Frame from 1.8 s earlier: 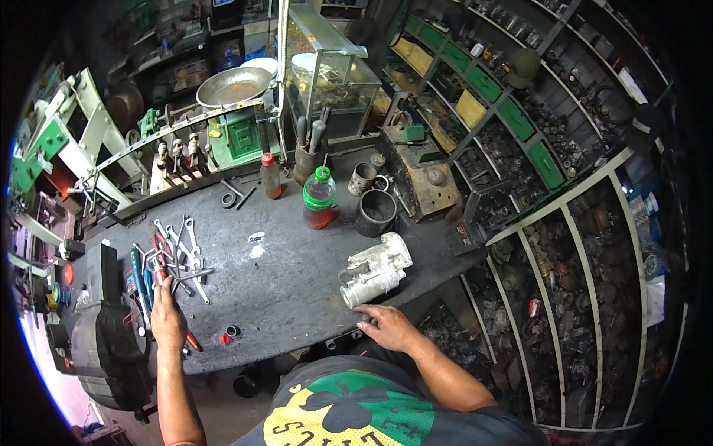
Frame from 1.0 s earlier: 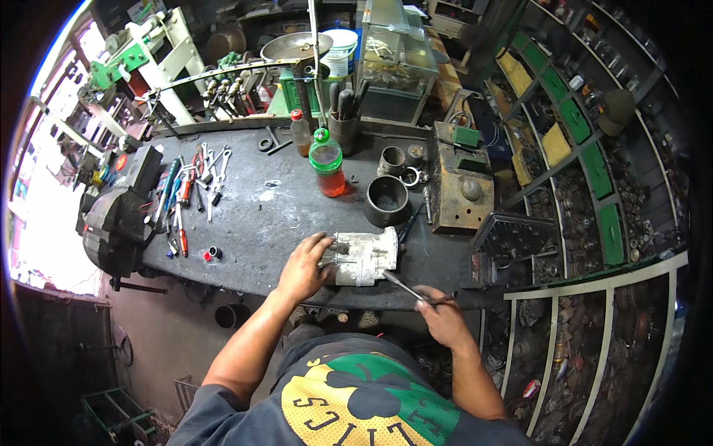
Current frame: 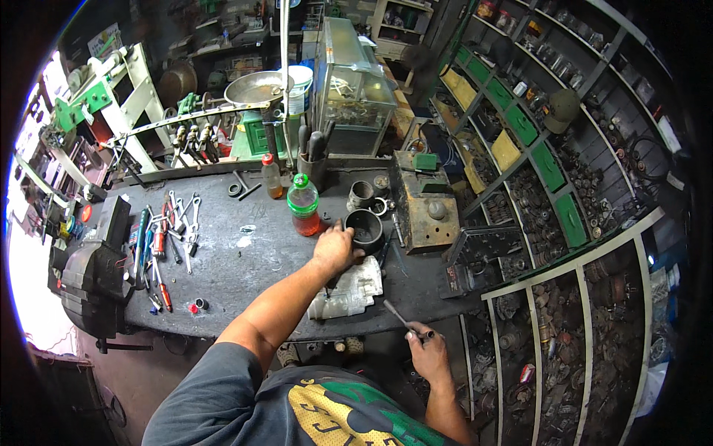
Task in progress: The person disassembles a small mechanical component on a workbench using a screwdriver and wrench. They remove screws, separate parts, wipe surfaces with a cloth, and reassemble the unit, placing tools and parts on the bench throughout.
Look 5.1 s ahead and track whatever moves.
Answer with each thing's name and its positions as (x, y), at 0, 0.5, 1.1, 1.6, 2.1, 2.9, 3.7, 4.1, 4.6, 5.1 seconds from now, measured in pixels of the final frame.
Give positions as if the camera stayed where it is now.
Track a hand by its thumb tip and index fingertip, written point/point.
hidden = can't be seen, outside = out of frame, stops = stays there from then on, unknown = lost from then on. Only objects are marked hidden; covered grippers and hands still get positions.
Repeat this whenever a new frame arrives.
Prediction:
dark three-way socket wrench: (412, 328) (415, 320) (402, 336) (380, 315) (360, 293) (298, 303) (185, 241) stops
green-topped bottle of red liquid: (304, 206) (304, 206) (274, 184) stops
left hand: (361, 254)/(350, 234) (316, 247)/(299, 227) (286, 189)/(260, 168) (343, 292)/(338, 277) (322, 275)/(325, 269) (306, 314)/(307, 294) (198, 257)/(190, 251) (185, 212)/(187, 214) stops
right hand: (410, 333)/(410, 325) (417, 330)/(416, 320) (404, 340)/(403, 331) (386, 315)/(386, 306) (365, 297)/(368, 288) (303, 313)/(291, 289) (322, 342)/(322, 315) (353, 353)/(360, 330) (357, 365)/(364, 345) (359, 366)/(367, 349)

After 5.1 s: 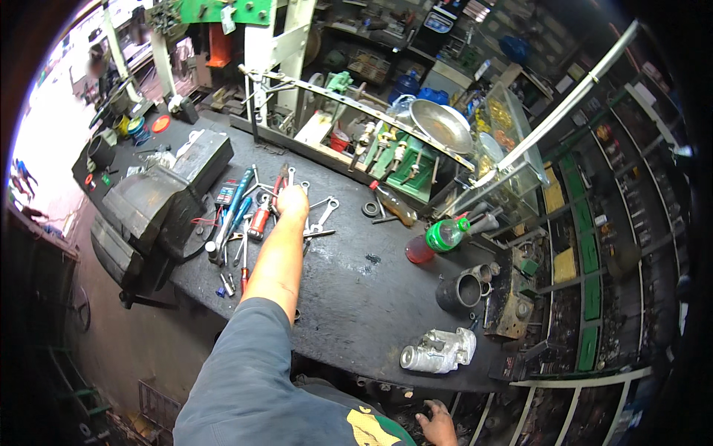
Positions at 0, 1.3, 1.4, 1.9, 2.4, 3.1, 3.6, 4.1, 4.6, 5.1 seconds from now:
dark ring spanner: hidden (350, 172) (356, 180) (432, 358) (460, 360) (442, 339) (446, 327) (432, 301) (450, 316) (469, 338)
left hand: (298, 195)/(297, 197) (352, 178)/(351, 165) (357, 187)/(353, 182) (428, 370)/(429, 362) (426, 345)/(426, 338) (419, 336)/(418, 331) (426, 345)/(433, 333) (424, 349)/(425, 336) (429, 347)/(432, 337) (429, 345)/(425, 338)
right hand: (417, 414)/(427, 401) (406, 418)/(415, 405) (408, 415)/(416, 402) (427, 378)/(430, 362) (462, 364)/(457, 361) (435, 338)/(437, 328) (468, 305)/(452, 303) (438, 288)/(426, 282) (444, 315)/(440, 313) (460, 345)/(467, 339)

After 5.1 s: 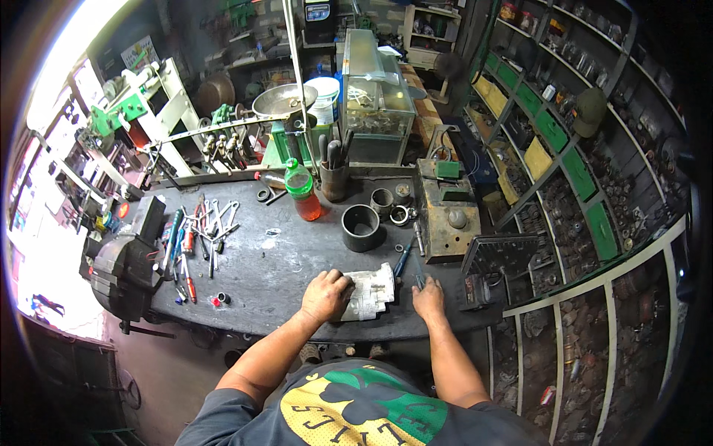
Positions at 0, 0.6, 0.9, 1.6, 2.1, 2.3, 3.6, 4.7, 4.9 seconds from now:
dark ring spanner: (421, 274) (422, 290) stops
small silver nut: hidden hidden hidden hidden hidden hidden (383, 301) (338, 243) (332, 246)
left hand: (351, 291)/(345, 286) (340, 289)/(340, 283) (343, 288)/(341, 281) (342, 288)/(337, 277) (341, 289)/(336, 277) (344, 289)/(340, 279) (330, 288)/(324, 276) (259, 328)/(255, 321) (224, 283)/(214, 272)
right hand: (415, 285)/(424, 277) (353, 292)/(354, 279) (359, 281)/(351, 272) (348, 293)/(345, 283) (349, 291)/(345, 281) (348, 284)/(347, 272) (375, 306)/(377, 294) (339, 250)/(343, 241) (337, 262)/(340, 249)

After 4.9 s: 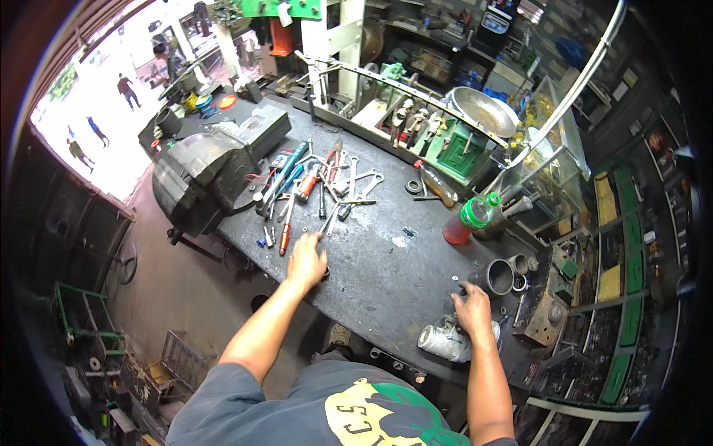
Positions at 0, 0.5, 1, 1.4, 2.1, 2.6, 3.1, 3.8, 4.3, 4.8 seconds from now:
silver starter motor: (452, 339) (457, 336) (461, 337) (461, 337) (466, 340) (466, 323) (467, 332) (477, 340) stops
silver three-way socket wrench: (312, 156) (312, 156) (310, 159) (329, 149) (499, 400) (485, 409) (516, 363) (517, 340) (509, 338) (504, 351)
left hand: (324, 251)/(319, 234) (329, 226)/(319, 209) (328, 162)/(324, 164) (328, 159)/(327, 149) (463, 357)/(499, 325) (462, 342)/(488, 308) (450, 362)/(476, 312) (460, 361)/(494, 317) (474, 356)/(491, 319) (473, 352)/(493, 313)
right hand: (454, 296)/(461, 285) (455, 343)/(466, 328) (452, 373)/(463, 358) (436, 378)/(448, 365) (490, 393)/(483, 385) (476, 402)/(468, 395) (505, 362)/(506, 357) (503, 339)/(507, 340) (495, 332)/(502, 334) (485, 349)/(496, 337)

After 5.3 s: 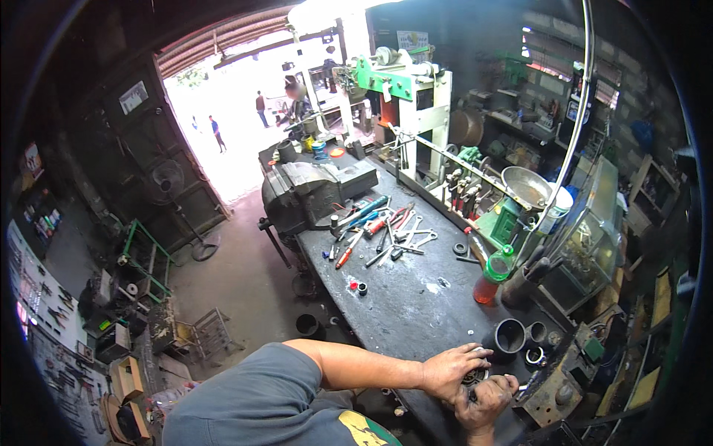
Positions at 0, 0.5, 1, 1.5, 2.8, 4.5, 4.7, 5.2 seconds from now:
silver three-way socket wrench: (497, 390) (501, 394) (503, 398) (506, 393) (471, 409) (490, 418) (498, 415) (480, 420)
left hand: (459, 396)/(487, 361) (476, 382)/(498, 349) (458, 394)/(486, 347) (459, 407)/(487, 350) (446, 395)/(487, 352) (458, 402)/(487, 356) (463, 399)/(497, 354) (460, 402)/(497, 363)
right hand: (459, 390)/(474, 399) (498, 397)/(530, 381) (498, 393)/(513, 391) (490, 395)/(487, 398) (445, 415)/(465, 414) (496, 410)/(498, 408) (506, 406)/(506, 407) (476, 423)/(474, 419)

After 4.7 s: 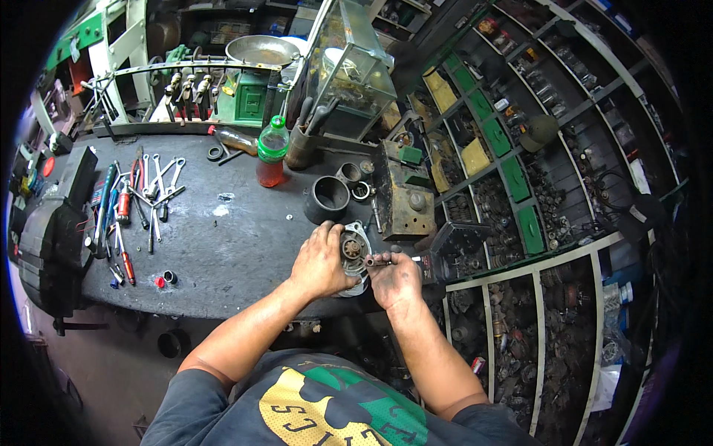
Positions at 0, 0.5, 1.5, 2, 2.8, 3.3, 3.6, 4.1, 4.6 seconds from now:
silver three-way socket wrench: (391, 262) (383, 278) (369, 278) (388, 272) (378, 250) (387, 259) (384, 258) (384, 255) (385, 274)
left hand: (350, 277)/(338, 222) (351, 282)/(344, 228) (346, 279)/(333, 222) (341, 266)/(322, 225) (332, 250)/(330, 223) (339, 253)/(332, 224) (332, 252)/(325, 223) (329, 251)/(324, 223) (331, 253)/(331, 219)
right hand: (389, 251)/(390, 252) (384, 283)/(377, 281) (359, 276)/(362, 253) (378, 269)/(371, 253) (376, 262)/(375, 259) (375, 274)/(379, 256) (375, 269)/(373, 261) (379, 254)/(368, 242) (374, 277)/(368, 268)

